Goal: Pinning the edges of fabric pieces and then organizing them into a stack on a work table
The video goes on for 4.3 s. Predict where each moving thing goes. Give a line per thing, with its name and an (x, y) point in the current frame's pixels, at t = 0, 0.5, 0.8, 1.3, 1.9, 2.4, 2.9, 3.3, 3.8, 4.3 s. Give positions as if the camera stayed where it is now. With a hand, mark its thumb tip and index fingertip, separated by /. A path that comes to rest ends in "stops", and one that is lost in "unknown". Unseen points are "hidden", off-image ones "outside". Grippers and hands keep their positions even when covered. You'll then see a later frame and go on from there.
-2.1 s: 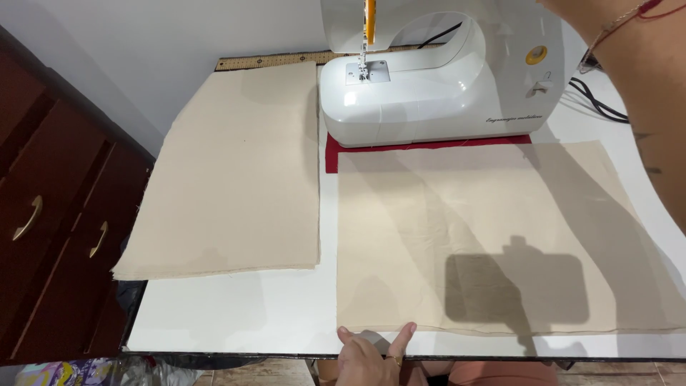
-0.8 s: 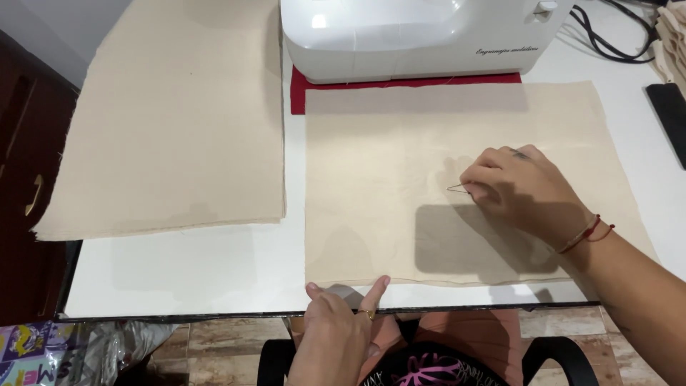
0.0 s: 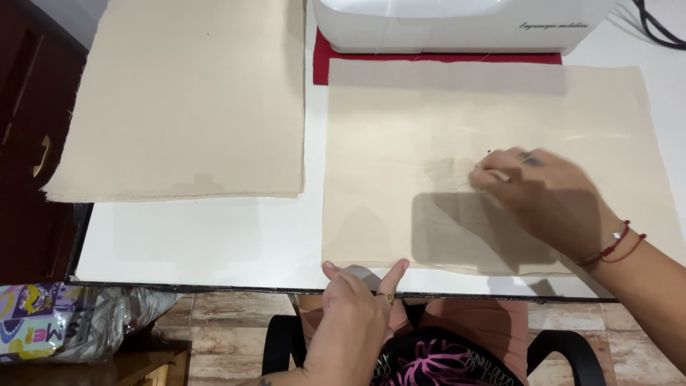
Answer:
red-headed sewing pin: (438, 228) (403, 264) (393, 261) (385, 263) (375, 261) (383, 264) (384, 263) (368, 265) (359, 269) (359, 269)
left hand: (366, 305)/(407, 264) (369, 299)/(413, 262) (373, 296)/(404, 257) (377, 327)/(356, 258) (387, 322)/(361, 258) (404, 324)/(378, 267) (381, 310)/(361, 266) (368, 308)/(346, 264) (442, 321)/(421, 270) (445, 325)/(425, 267)
right hand: (494, 177)/(479, 179) (416, 275)/(406, 269) (409, 264)/(398, 261) (397, 260)/(395, 260) (412, 258)/(381, 247) (398, 255)/(391, 253) (403, 271)/(398, 262) (402, 284)/(384, 262) (431, 277)/(443, 263) (446, 276)/(456, 274)

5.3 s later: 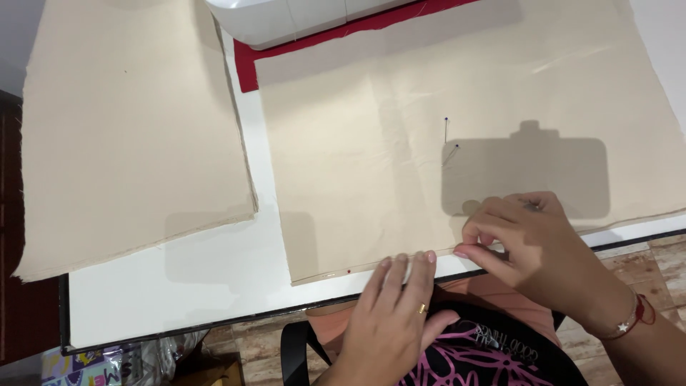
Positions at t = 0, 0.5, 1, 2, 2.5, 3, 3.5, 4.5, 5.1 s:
beige fabric piece: (456, 129) (455, 130) (455, 133) (446, 134) (442, 133) (440, 130) (447, 131) stops
blue-headed sewing pin: (446, 130) (446, 130) (446, 130) (446, 130) (446, 130) (446, 130) (446, 130) (436, 130) (516, 188)
left hand: (461, 314)/(432, 256) (477, 312)/(456, 249) (497, 316)/(469, 249) (526, 308)/(500, 240) (547, 315)/(517, 233) (556, 307)/(528, 233) (554, 294)/(526, 227) (532, 291)/(527, 231) (545, 286)/(528, 226)
right hand: (461, 249)/(477, 253) (484, 246)/(494, 247) (506, 245)/(513, 244) (529, 245)/(538, 239) (534, 238)/(543, 236) (547, 233)/(552, 230) (533, 48)/(525, 29) (440, 121)/(435, 121) (536, 196)/(518, 189)

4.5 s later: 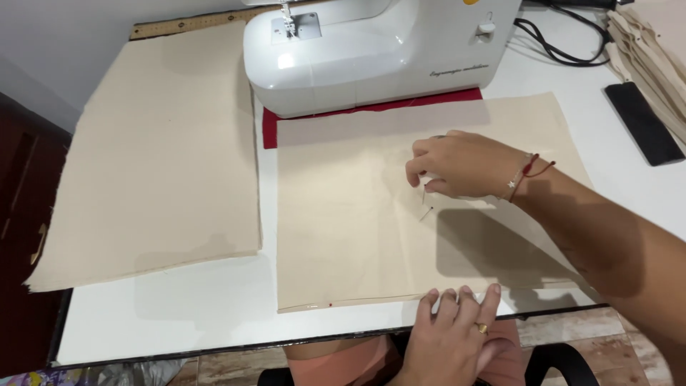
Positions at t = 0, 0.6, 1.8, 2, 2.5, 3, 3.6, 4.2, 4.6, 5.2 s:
beige fabric piece: (429, 195) (429, 195) (427, 192) (424, 193) (432, 192) (436, 198) (432, 198) (433, 199) (429, 203) (415, 198)
blue-headed sewing pin: (423, 194) (485, 249) (485, 283) (482, 282) (479, 285) (476, 292) (475, 289) (477, 288) (471, 289) (452, 293)
left hand: (501, 345)/(495, 287) (511, 340)/(495, 282) (495, 345)/(484, 300) (492, 343)/(483, 301) (492, 335)/(477, 307) (489, 337)/(472, 310) (487, 330)/(465, 329) (494, 344)/(466, 332) (480, 332)/(463, 323) (458, 327)/(451, 308)
right hand: (427, 188)/(423, 187) (501, 257)/(488, 250) (515, 289)/(497, 279) (512, 282)/(494, 279) (502, 279)/(487, 277) (493, 290)/(483, 284) (494, 286)/(482, 285) (492, 288)/(480, 285) (487, 299)/(478, 284) (487, 318)/(470, 291)

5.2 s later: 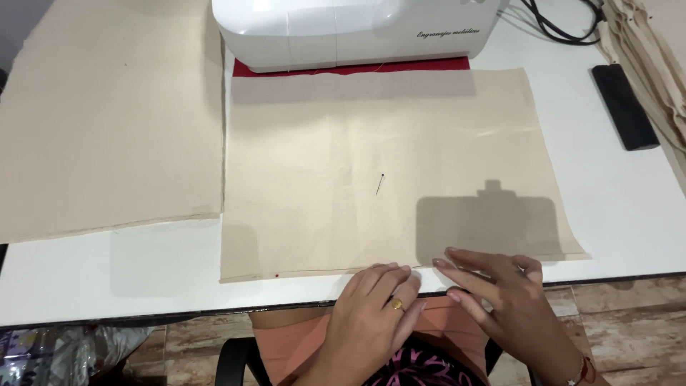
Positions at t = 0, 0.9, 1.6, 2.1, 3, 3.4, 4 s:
beige fabric piece: (391, 167) (398, 171) (405, 170) (406, 168) (427, 171) (431, 170) (433, 169)
left hand: (424, 298)/(418, 280) (487, 311)/(466, 302) (495, 310)/(481, 264) (500, 313)/(492, 258) (544, 327)/(520, 258) (550, 328)/(535, 255) (569, 321)/(553, 251)
right hand: (454, 291)/(439, 264) (487, 266)/(486, 263) (493, 262)/(504, 261) (511, 261)/(519, 260) (559, 261)/(563, 259) (560, 264)/(567, 263) (568, 255)/(573, 255)

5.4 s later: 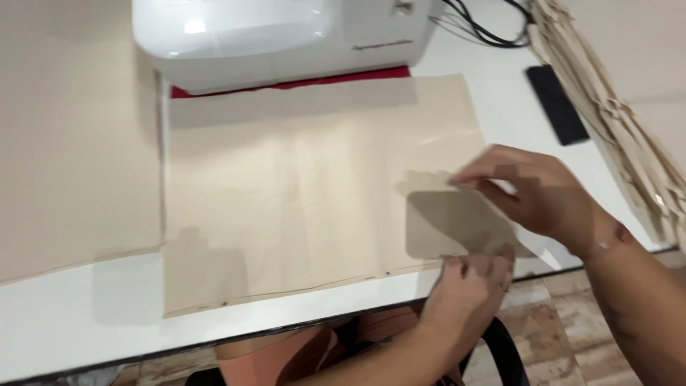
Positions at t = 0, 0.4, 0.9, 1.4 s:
dark-headed sewing pin: (448, 182) (514, 242) (502, 247) (494, 248)
left hand: (493, 286)/(506, 244) (490, 278)/(505, 242) (477, 286)/(488, 250) (484, 297)/(486, 257)
right hand: (465, 199)/(453, 180) (530, 247)/(522, 242) (520, 252)/(513, 244) (512, 254)/(503, 244)

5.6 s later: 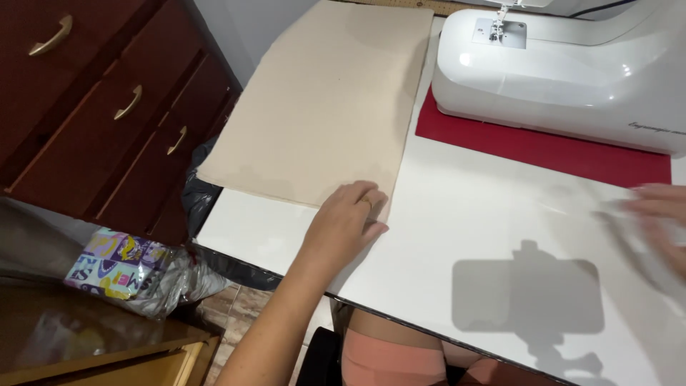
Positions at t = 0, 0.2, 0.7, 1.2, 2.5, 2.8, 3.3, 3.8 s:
beige fabric piece: (327, 102) (327, 102) (319, 104) (319, 105) (447, 223) (573, 244) (591, 249) (583, 242)
left hand: (384, 225)/(376, 204) (362, 214)/(360, 211) (359, 205)/(358, 210) (354, 205)/(353, 205) (424, 351)/(451, 332) (459, 351)/(485, 318) (457, 329)/(469, 298) (417, 302)/(428, 283)

